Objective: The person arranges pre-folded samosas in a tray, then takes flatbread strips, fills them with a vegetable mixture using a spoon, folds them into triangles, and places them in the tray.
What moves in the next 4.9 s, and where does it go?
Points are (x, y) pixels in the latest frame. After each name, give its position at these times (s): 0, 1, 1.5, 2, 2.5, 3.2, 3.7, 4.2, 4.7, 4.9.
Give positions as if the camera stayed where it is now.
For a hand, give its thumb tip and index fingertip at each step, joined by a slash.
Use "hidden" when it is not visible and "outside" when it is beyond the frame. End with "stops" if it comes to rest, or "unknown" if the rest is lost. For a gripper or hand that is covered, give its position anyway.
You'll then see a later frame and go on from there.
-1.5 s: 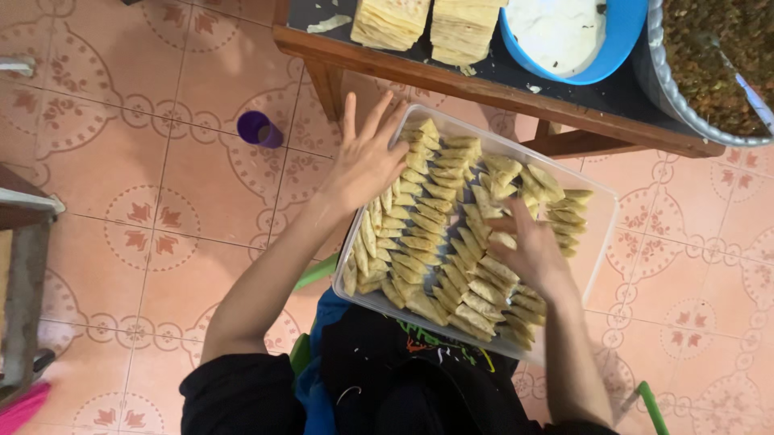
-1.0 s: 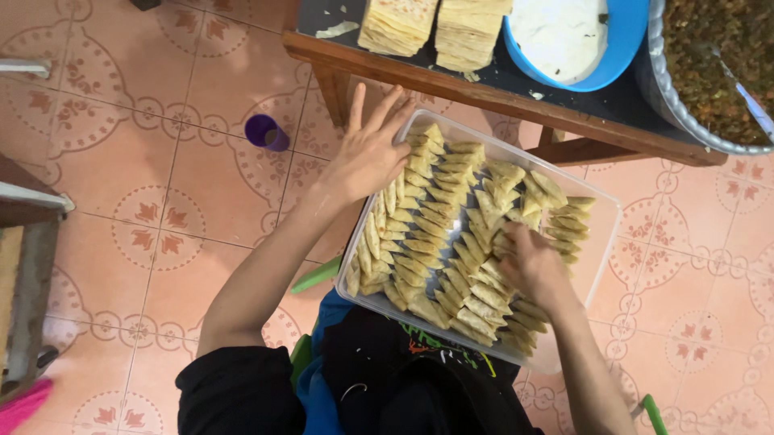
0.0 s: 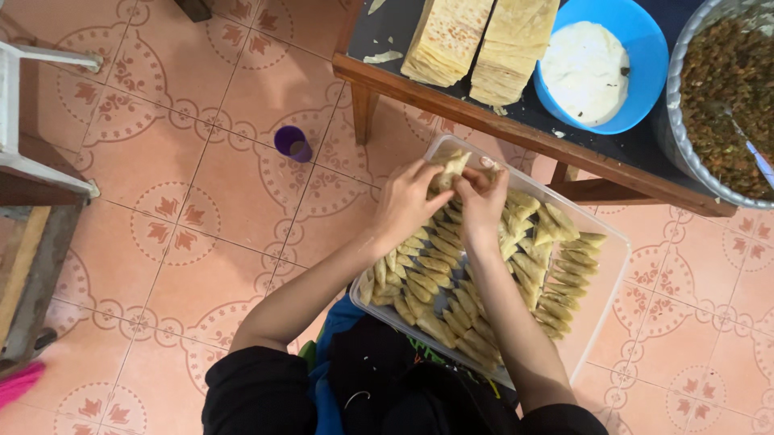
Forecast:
folded triangular samosa: (450, 173) (443, 156) (447, 161) (452, 166) stops
left hand: (450, 193)/(440, 169) (437, 178)/(440, 151) (456, 203)/(457, 159) (484, 261)/(520, 201) (493, 231)/(517, 195) (474, 237)/(482, 235) (483, 237)/(484, 235) (492, 231)/(520, 198) (484, 230)/(485, 225) (490, 230)/(486, 223)
right hand: (459, 177)/(481, 162) (450, 167)/(472, 163) (579, 232)/(612, 225) (516, 256)/(556, 228) (524, 221)/(562, 213) (534, 213)/(574, 200) (548, 212)/(575, 206) (545, 224)/(576, 209) (497, 277)/(541, 248) (496, 276)/(535, 248)

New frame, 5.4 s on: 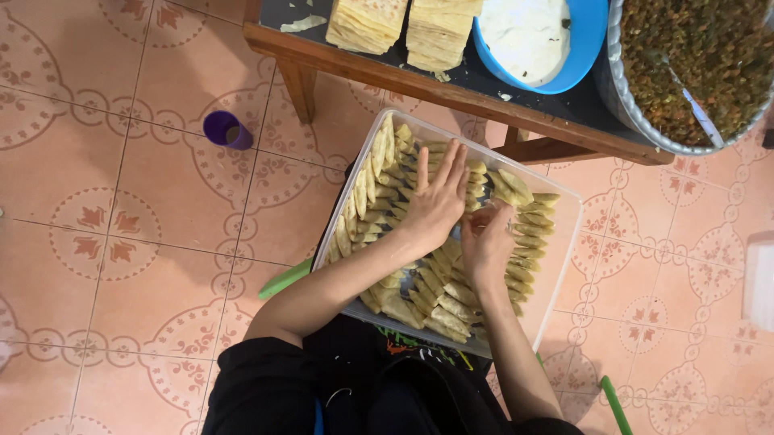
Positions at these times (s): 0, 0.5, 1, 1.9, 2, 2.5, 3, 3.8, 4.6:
left hand: (430, 199)/(464, 164) (434, 197)/(471, 157) (429, 195)/(469, 158) (425, 194)/(474, 160) (426, 194)/(475, 160) (423, 211)/(482, 178) (421, 211)/(478, 177) (416, 212)/(481, 187) (426, 207)/(480, 183)
right hand: (466, 219)/(492, 202) (481, 278)/(492, 248) (468, 236)/(487, 223) (455, 250)/(476, 233) (454, 245)/(478, 226) (474, 269)/(493, 243) (477, 271)/(487, 252) (434, 270)/(445, 255) (420, 273)/(421, 256)

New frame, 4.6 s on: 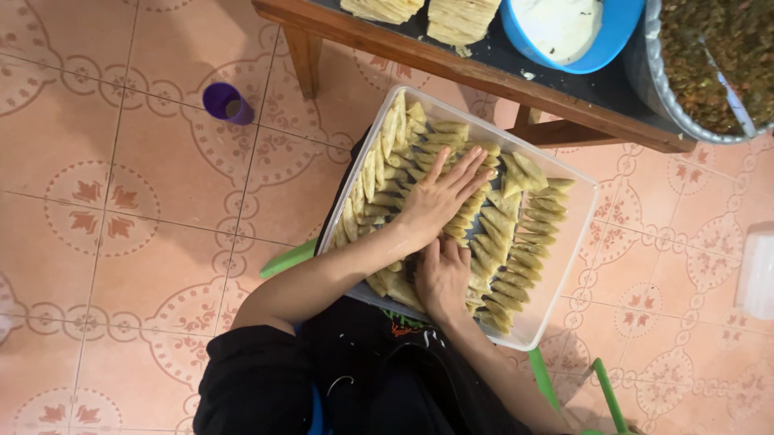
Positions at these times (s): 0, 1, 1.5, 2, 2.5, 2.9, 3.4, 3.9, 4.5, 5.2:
folded triangular samosa: hidden hidden hidden (520, 185) (528, 201) (520, 230) (525, 257) (512, 238) (458, 185) (489, 218)
left hand: (434, 189)/(493, 166) (435, 235)/(487, 168) (437, 242)/(487, 172) (459, 238)/(491, 167) (525, 241)/(514, 172) (524, 250)/(534, 224) (528, 278)/(546, 250) (512, 258)/(525, 237) (459, 195)/(467, 174) (487, 232)/(496, 213)
right hand: (425, 257)/(427, 240) (689, 222)/(690, 218) (499, 238)/(537, 227) (553, 203)/(566, 186) (553, 214)/(589, 202) (548, 259)/(609, 239) (545, 277)/(563, 279) (555, 258)/(594, 245) (607, 36)/(583, 26) (521, 235)/(544, 232)

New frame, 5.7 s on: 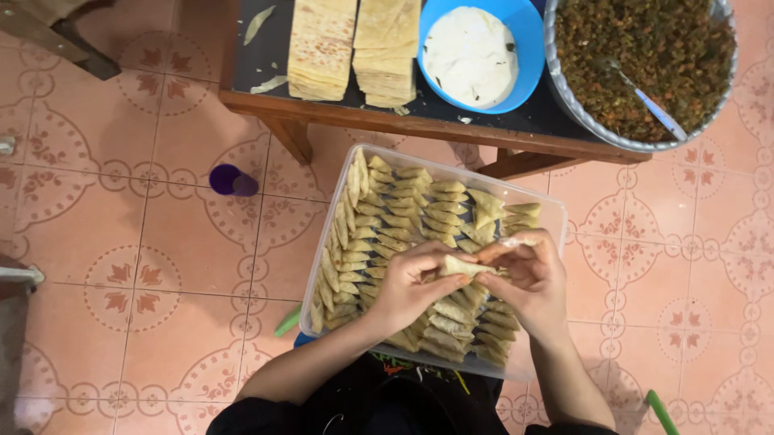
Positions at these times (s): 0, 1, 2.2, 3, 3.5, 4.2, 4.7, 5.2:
left hand: (464, 281)/(473, 261) (491, 226)/(487, 225) (477, 196)/(511, 156) (460, 217)/(493, 175) (449, 229)/(457, 227) (451, 233)/(459, 234) (456, 233)/(460, 230) (464, 246)/(499, 206)
right hand: (481, 277)/(508, 243) (561, 239)/(589, 227) (492, 237)/(527, 221) (506, 230)/(527, 205) (512, 220)/(542, 204) (498, 266)/(537, 242) (487, 264)/(516, 238) (484, 263)/(522, 234)

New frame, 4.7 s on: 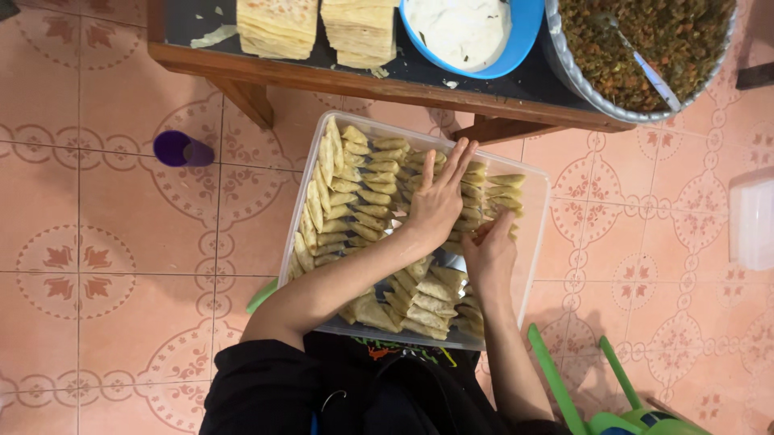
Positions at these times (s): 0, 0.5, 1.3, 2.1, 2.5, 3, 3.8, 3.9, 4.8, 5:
left hand: (434, 203)/(439, 200) (443, 217)/(481, 175) (429, 213)/(474, 171) (426, 235)/(479, 197) (428, 238)/(472, 198) (427, 233)/(472, 196) (382, 287)/(386, 280) (385, 286)/(387, 280) (387, 287)/(383, 280) (383, 281)/(381, 278)
right hand: (466, 236)/(497, 209) (464, 236)/(503, 204) (454, 307)/(478, 281) (468, 259)/(486, 243) (467, 271)/(487, 257) (440, 303)/(468, 287) (419, 289)/(432, 270) (412, 283)/(427, 269) (418, 282)/(434, 264) (420, 313)/(432, 280)

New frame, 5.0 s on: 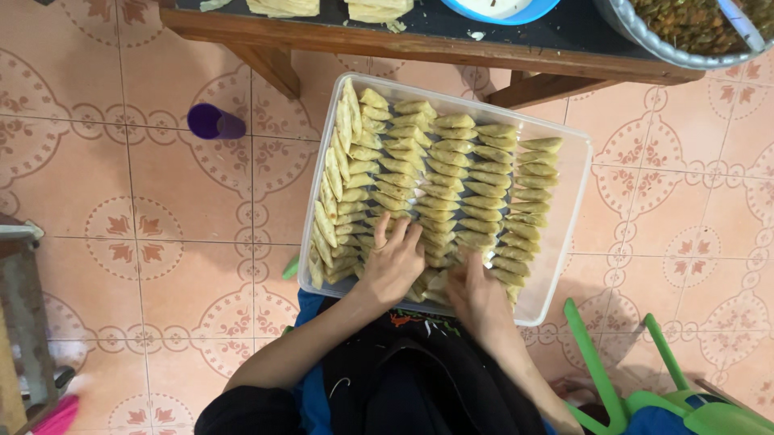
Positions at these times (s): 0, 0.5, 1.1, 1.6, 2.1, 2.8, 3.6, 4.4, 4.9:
clear plastic tray of samosas: (444, 198) (444, 198) (444, 198) (444, 198) (444, 198) (444, 198) (444, 198) (479, 211) outside
left hand: (412, 255)/(410, 252) (417, 266)/(415, 258) (396, 293)/(405, 288) (415, 305)/(411, 287) (425, 313)/(430, 290) (479, 282)/(481, 277) (502, 278)/(507, 269) (336, 184)/(324, 205) unknown
right hand: (450, 288)/(463, 254) (507, 285)/(529, 268) (467, 302)/(478, 282) (467, 302)/(476, 287) (518, 307)/(522, 287) (520, 299)/(527, 284) (534, 290)/(552, 278) (634, 245)/(673, 234) outside

